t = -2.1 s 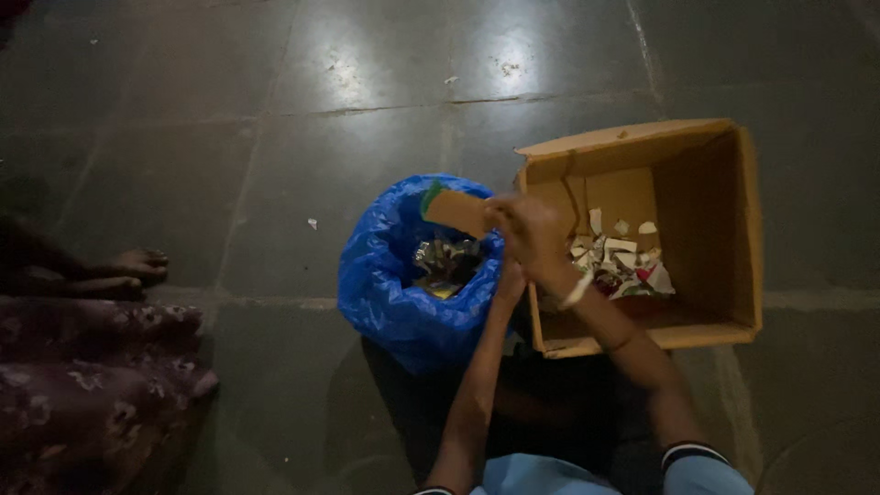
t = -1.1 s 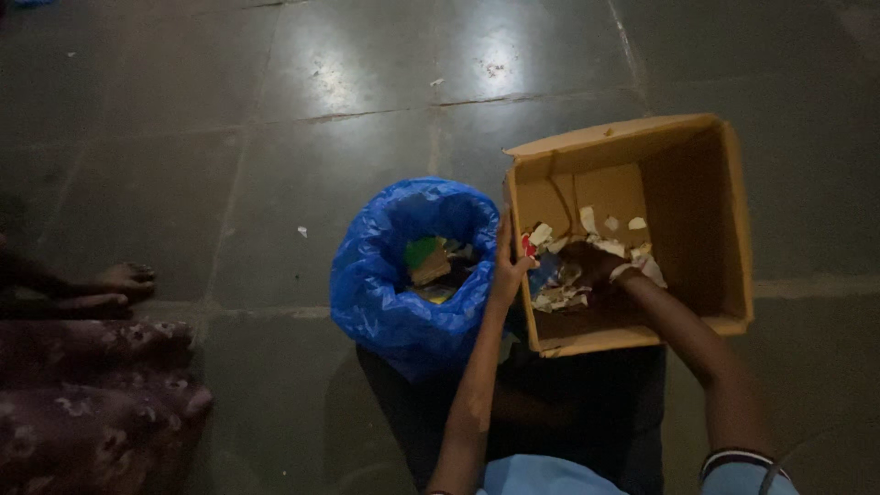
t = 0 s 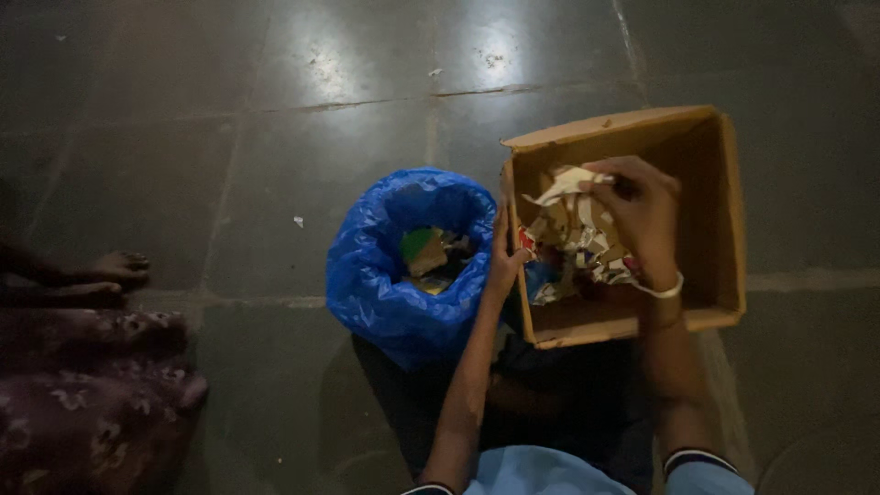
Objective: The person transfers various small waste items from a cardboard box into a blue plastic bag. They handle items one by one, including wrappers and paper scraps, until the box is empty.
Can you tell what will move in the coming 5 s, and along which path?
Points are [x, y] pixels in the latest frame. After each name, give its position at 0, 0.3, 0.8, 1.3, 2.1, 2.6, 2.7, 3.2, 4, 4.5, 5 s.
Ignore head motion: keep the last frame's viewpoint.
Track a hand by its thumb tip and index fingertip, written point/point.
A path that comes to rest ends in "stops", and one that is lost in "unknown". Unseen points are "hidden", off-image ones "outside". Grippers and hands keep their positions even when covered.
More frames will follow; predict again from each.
crumpled cream paper scraps: [568, 186] [460, 219] [435, 264] stops
blue plastic wrapper: [539, 275] [539, 275] [539, 275] [530, 279] [597, 185] [412, 224] [412, 218] [446, 258] [446, 258] [446, 258] hidden
crinkled silvery plastic wrapper: hidden hidden hidden hidden hidden hidden hidden hidden [547, 254] [567, 182] [431, 225]
left hand: [526, 251]/[506, 203] [528, 245]/[514, 218] [527, 256]/[505, 205] [523, 254]/[503, 203] [522, 255]/[505, 200] [526, 260]/[512, 227] [525, 265]/[512, 230] [527, 257]/[507, 208] [524, 256]/[504, 204] [525, 251]/[508, 202] [523, 248]/[512, 219]
right hand: [581, 183]/[587, 166] [470, 218]/[466, 199] [549, 188]/[552, 182] [536, 278]/[519, 251] [606, 155]/[608, 144] [437, 203]/[432, 195] [435, 233]/[432, 224] [529, 204]/[531, 195] [562, 251]/[560, 242] [595, 191]/[599, 181] [451, 215]/[447, 204]

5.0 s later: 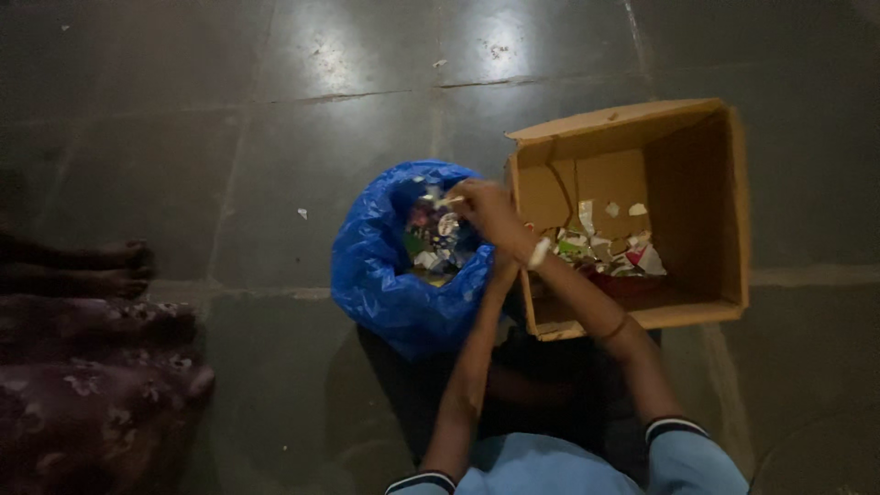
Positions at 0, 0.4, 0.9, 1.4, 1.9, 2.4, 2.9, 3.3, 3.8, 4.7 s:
crinkled silvery plastic wrapper: [435, 220] [424, 256] stops
purple wrapper: hidden hidden hidden [549, 259] [596, 197] [437, 243] [450, 245] stops
small bunch of white scraps: hidden hidden hidden hidden hidden hidden hidden hidden [537, 246] [445, 208]
left hand: [525, 242]/[513, 213] [522, 250]/[509, 210] [525, 251]/[507, 199] [525, 250]/[506, 199] [529, 251]/[511, 198] [532, 247]/[509, 204] [525, 249]/[508, 200] [525, 251]/[506, 198] [525, 251]/[505, 197] [519, 258]/[505, 215]
right hand: [453, 210]/[449, 198] [477, 226]/[467, 203] [568, 278]/[569, 275] [550, 277]/[552, 276] [601, 184]/[599, 179] [429, 242]/[425, 234] [530, 198]/[532, 192] [545, 250]/[545, 226] [540, 255]/[537, 240] [452, 217]/[445, 195]

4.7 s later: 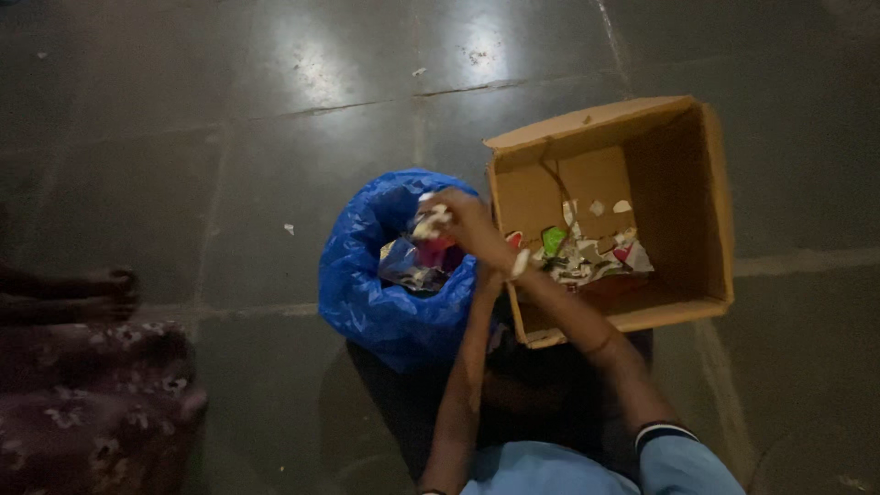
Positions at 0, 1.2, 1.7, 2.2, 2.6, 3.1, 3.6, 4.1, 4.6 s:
small bunch of white scraps: [430, 220] [402, 260] [402, 260] [402, 260] [402, 260] hidden hidden hidden hidden
red wrapper with paper scraps: hidden [527, 271] [527, 279] [528, 236] [541, 198] [417, 256] [427, 263] stops
white printed wrapper scrap: hidden hidden hidden hidden hidden hidden hidden [538, 277] [544, 248]
right hand: [437, 229]/[428, 208] [514, 279]/[509, 259] [519, 291]/[507, 266] [542, 227]/[543, 222] [554, 202]/[555, 195] [440, 239]/[438, 222] [615, 238]/[616, 232] [545, 285]/[540, 281] [557, 246]/[551, 241]

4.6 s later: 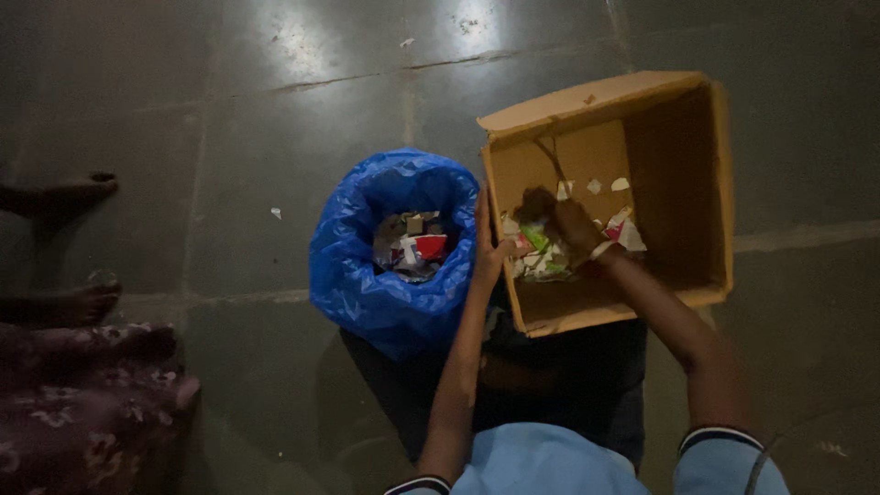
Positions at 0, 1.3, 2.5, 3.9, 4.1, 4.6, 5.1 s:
white printed wrapper scrap: [540, 227] [424, 264] stops
small white paper strip: hidden hidden [575, 189] [418, 245] [418, 245] [418, 245] hidden
bunch of brown and colored scraps: hidden hidden hidden [539, 267] [539, 263] [572, 205] [461, 207]
right hand: [555, 225]/[548, 220] [494, 224]/[493, 213] [574, 185]/[576, 171] [537, 280]/[531, 278] [537, 267]/[530, 264] [579, 194]/[574, 183] [478, 208]/[469, 192]

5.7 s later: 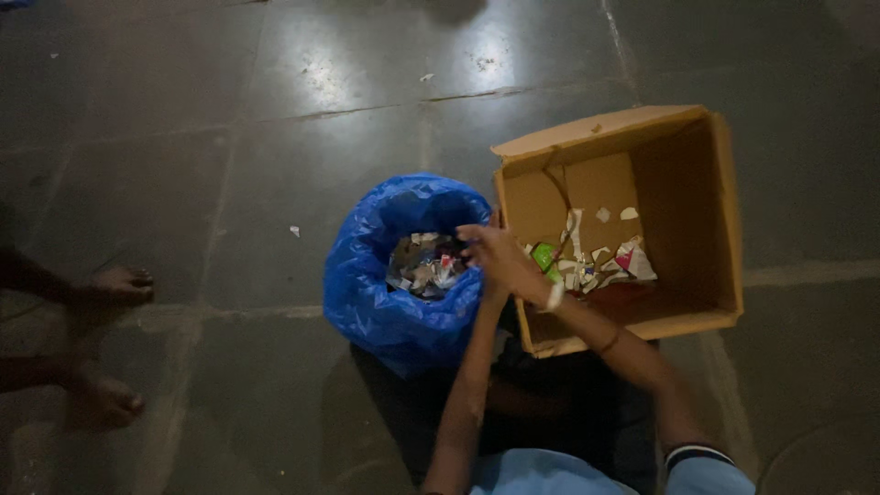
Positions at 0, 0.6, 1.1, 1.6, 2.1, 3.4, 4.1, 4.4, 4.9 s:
white paper piece: hidden hidden hidden [543, 269] [570, 183] [419, 286] stops
bright green and white wrapper: [543, 256] [543, 256] [543, 256] [543, 256] [543, 256] [543, 256] [533, 268] [547, 252] [568, 226]
right hand: [479, 248]/[464, 228] [554, 298]/[548, 288] [533, 305]/[526, 295] [532, 269]/[526, 257] [582, 198]/[579, 194] [561, 262]/[561, 246] [535, 263]/[532, 252] [525, 278]/[524, 261] [570, 218]/[575, 214]

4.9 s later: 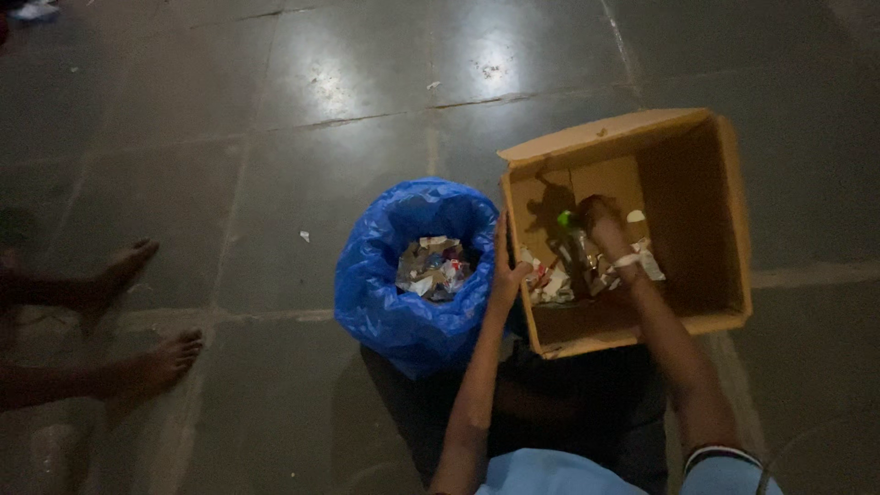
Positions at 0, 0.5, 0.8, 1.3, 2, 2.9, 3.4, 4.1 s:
bright green and white wrapper: [571, 224] [482, 224] [434, 270] stops
bunch of brown and white scraps: hidden hidden hidden hidden hidden [540, 247] [548, 270] [585, 220]
left hand: [527, 266]/[504, 214] [530, 265]/[504, 226] [532, 283]/[516, 244] [528, 263]/[505, 216] [525, 268]/[503, 215] stops
right hand: [573, 218]/[578, 214] [497, 215]/[496, 205] [437, 264]/[436, 252] [548, 185]/[554, 181] [540, 310]/[526, 280] [540, 255]/[538, 242] [540, 268]/[541, 261] [593, 210]/[593, 207]

